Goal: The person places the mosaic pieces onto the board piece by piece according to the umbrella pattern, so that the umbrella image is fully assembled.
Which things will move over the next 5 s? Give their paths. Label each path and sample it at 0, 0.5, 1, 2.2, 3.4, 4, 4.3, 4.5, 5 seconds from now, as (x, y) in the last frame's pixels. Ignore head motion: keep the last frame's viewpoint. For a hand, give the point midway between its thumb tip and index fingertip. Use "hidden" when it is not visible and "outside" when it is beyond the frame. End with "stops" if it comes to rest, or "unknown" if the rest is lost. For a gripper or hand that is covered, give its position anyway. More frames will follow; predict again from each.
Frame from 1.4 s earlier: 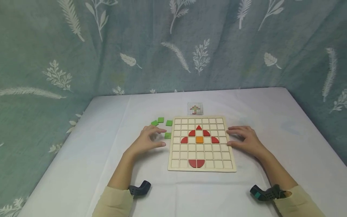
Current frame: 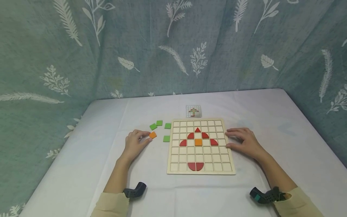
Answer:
orange square tile: (153, 135) (154, 136) (156, 137) (177, 145) (199, 157) stops
left hand: (145, 136) (148, 137) (150, 137) (171, 147) (192, 157) stops

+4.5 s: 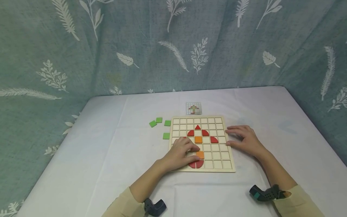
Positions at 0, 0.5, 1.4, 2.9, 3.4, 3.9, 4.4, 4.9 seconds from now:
green square tile: (166, 136) (166, 136) (166, 136) (166, 133) (173, 131) (181, 129) (192, 130) (197, 132)
left hand: (193, 155) (191, 154) (171, 139) (158, 133) (165, 131) (174, 131) (184, 131) (189, 132)

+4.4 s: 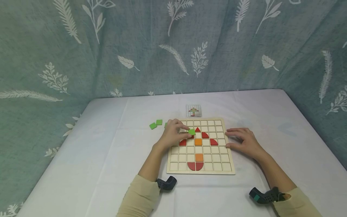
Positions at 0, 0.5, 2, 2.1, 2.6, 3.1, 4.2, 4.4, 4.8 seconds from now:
green square tile: (166, 125) (166, 125) (166, 125) (166, 125) (166, 125) (168, 126) (171, 130) (173, 130) (178, 130)
left hand: (184, 133) (189, 134) (179, 130) (176, 129) (164, 125) (163, 125) (165, 130) (167, 130) (173, 131)

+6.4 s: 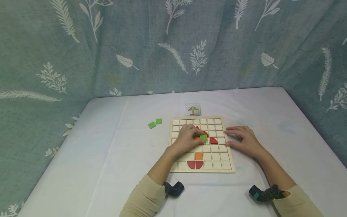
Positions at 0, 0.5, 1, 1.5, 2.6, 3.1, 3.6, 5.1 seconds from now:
left hand: (198, 138) (200, 140) (199, 141) (197, 139) (179, 135) (166, 133) (154, 132) (147, 125)

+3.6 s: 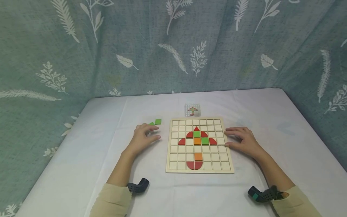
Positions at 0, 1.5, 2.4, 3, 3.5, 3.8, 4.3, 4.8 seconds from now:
green square tile: (152, 124) (152, 126) (159, 130) (166, 132) (175, 134) (180, 135) (188, 139) (190, 141)
left hand: (153, 133) (147, 125) (154, 131) (162, 132) (170, 134) (176, 136) (183, 140) (185, 142)

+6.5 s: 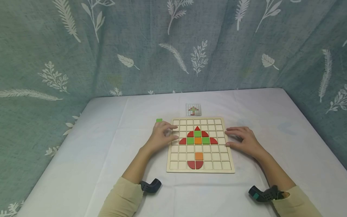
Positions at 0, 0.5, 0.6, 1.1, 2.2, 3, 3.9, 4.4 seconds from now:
green square tile: (159, 121) (159, 121) (159, 121) (159, 121) (161, 127) (166, 131) (184, 142) (193, 147)
left hand: (171, 132) (160, 128) (158, 126) (153, 120) (155, 126) (160, 131) (179, 143) (187, 148)

